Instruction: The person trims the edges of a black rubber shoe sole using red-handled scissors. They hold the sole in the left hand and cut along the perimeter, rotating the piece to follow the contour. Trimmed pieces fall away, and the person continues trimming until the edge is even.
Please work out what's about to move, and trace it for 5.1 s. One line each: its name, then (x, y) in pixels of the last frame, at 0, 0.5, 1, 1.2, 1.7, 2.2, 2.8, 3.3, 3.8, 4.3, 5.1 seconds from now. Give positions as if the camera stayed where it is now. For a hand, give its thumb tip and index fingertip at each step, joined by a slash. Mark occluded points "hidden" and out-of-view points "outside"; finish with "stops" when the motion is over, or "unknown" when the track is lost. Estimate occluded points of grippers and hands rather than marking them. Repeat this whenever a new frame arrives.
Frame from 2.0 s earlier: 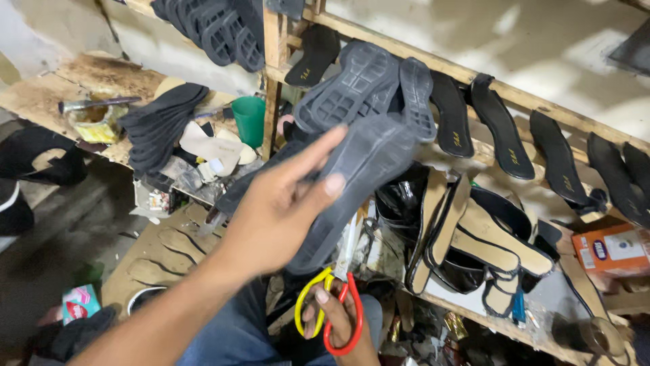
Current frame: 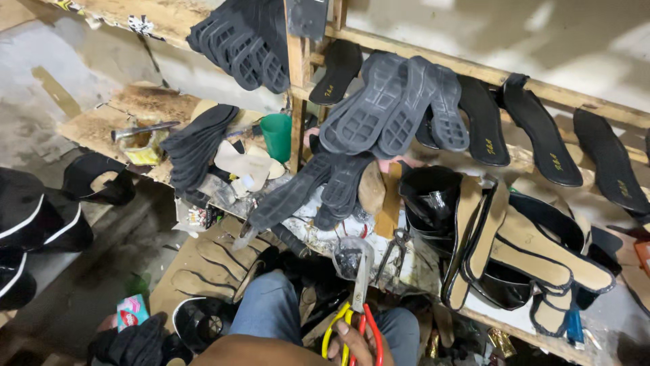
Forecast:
scissors with red and yellow handles: (357, 308) (355, 311) (356, 305) (363, 339) (378, 241) (368, 225) (376, 236) (357, 226) (361, 258) (369, 265) (348, 270)
black rubber shoe sole: (289, 193) (289, 193) (289, 193) (289, 193) (304, 189) (303, 190) (303, 195) (309, 202) (272, 165) (289, 172) (286, 203)
right hand: (343, 326)/(338, 322) (340, 325)/(336, 323) (337, 326)/(331, 326) (348, 318)/(340, 323) (372, 253)/(365, 258) (367, 236)/(365, 244) (375, 250)/(372, 254) (341, 251)/(347, 244) (355, 288)/(345, 260) (368, 305)/(349, 262) (342, 306)/(335, 263)

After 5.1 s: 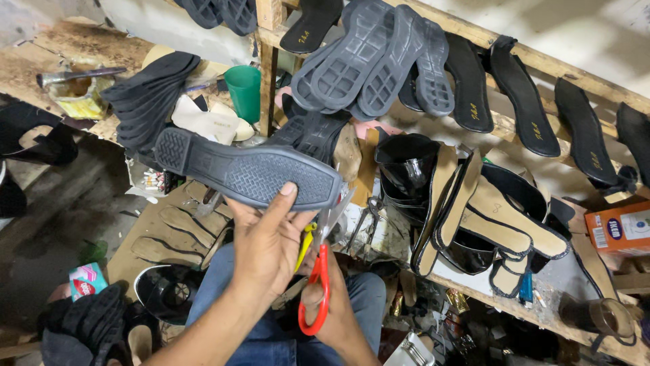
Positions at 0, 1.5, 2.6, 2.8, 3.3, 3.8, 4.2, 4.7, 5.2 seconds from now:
scissors with red and yellow handles: (320, 247) (331, 259) (339, 261) (336, 257) (342, 258) (336, 261) (334, 262) (337, 267) (339, 272)
black rubber shoe sole: (249, 171) (246, 156) (264, 163) (266, 155) (269, 153) (257, 136) (254, 121) (271, 133) (281, 146)
left hand: (289, 190)/(248, 156) (291, 199)/(263, 152) (302, 205)/(275, 153) (298, 196)/(273, 145) (301, 196)/(274, 140) (296, 193)/(267, 131) (289, 190)/(262, 114) (294, 207)/(279, 139) (298, 219)/(290, 156)
right hand: (312, 287)/(305, 238) (346, 304)/(302, 262) (348, 305)/(313, 267) (353, 304)/(309, 261) (359, 301)/(311, 261) (353, 308)/(307, 265) (339, 302)/(314, 273) (328, 305)/(320, 274) (328, 307)/(323, 281)

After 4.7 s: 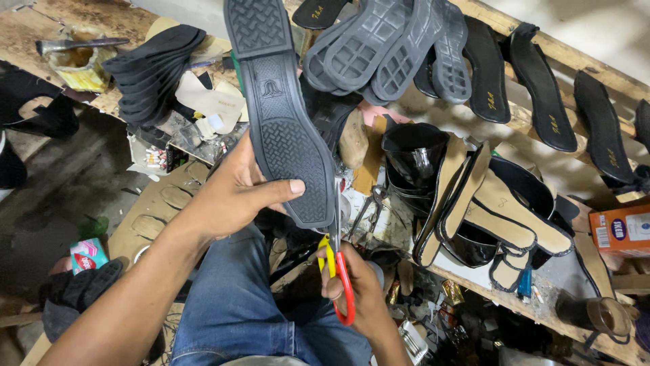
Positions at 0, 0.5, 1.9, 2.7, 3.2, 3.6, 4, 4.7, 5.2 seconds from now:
scissors with red and yellow handles: (336, 249) (338, 254) (328, 254) (344, 282) (337, 249) (334, 245) (341, 243) (339, 260) (340, 260)
black rubber shoe sole: (279, 112) (289, 124) (296, 185) (310, 226) (305, 242) (300, 245) (300, 241) (308, 212) (300, 196)
left hand: (297, 187)/(286, 120) (301, 199)/(296, 137) (296, 186)/(300, 155) (308, 206)/(310, 180) (307, 214)/(313, 191) (306, 202)/(315, 181) (310, 217)/(317, 183) (306, 214)/(332, 176) (298, 205)/(329, 179)
right hand: (325, 285)/(320, 255) (325, 286)/(322, 262) (326, 283)/(320, 260) (316, 264)/(317, 244) (320, 262)/(320, 245) (328, 279)/(329, 239) (329, 276)/(325, 245) (327, 286)/(321, 255) (339, 293)/(327, 266)

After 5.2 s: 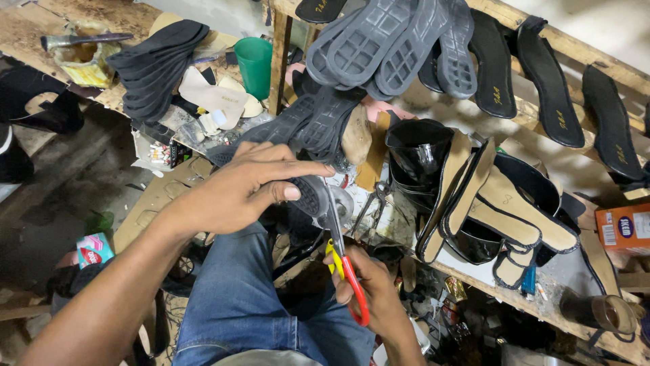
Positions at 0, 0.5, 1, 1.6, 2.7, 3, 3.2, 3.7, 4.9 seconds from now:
scissors with red and yellow handles: (340, 254) (346, 246) (322, 227) (320, 251) (321, 261) (321, 259) (321, 260) (328, 267) (329, 251)
black rubber shoe sole: (300, 190) (298, 190) (284, 226) (257, 164) (265, 121) (271, 138) (283, 156) (286, 181) (292, 210)
left hand: (298, 198)/(328, 173) (294, 198)/(321, 169) (275, 257)/(294, 223) (285, 199)/(251, 145) (283, 202)/(284, 148) (284, 189)/(285, 144) (289, 204)/(289, 155) (294, 208)/(295, 175) (294, 213)/(309, 194)
right hand: (338, 287)/(327, 260) (347, 269)/(342, 249) (307, 253)/(311, 226) (322, 299)/(296, 248) (310, 291)/(307, 267) (317, 291)/(307, 267) (317, 295)/(311, 278) (313, 290)/(306, 265) (320, 279)/(310, 259)

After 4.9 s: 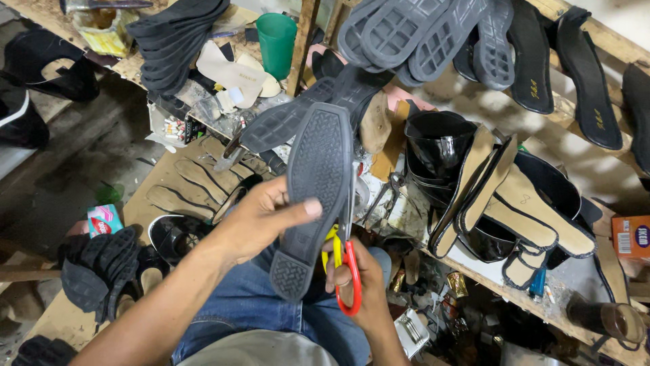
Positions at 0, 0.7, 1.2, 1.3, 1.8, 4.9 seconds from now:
scissors with red and yellow handles: (345, 242) (344, 245) (356, 234) (360, 232) (357, 236) (408, 284)
black rubber shoe sole: (313, 198) (312, 203) (314, 203) (314, 206) (294, 188) (483, 60)
left hand: (316, 202)/(331, 184) (321, 199)/(320, 147) (323, 207)/(326, 150) (322, 210)/(328, 154) (291, 182)/(308, 150) unknown
right hand: (337, 270)/(324, 248) (338, 272)/(328, 245) (341, 258)/(336, 241) (346, 262)/(339, 237) (344, 263)/(338, 243) (383, 297)/(381, 294)

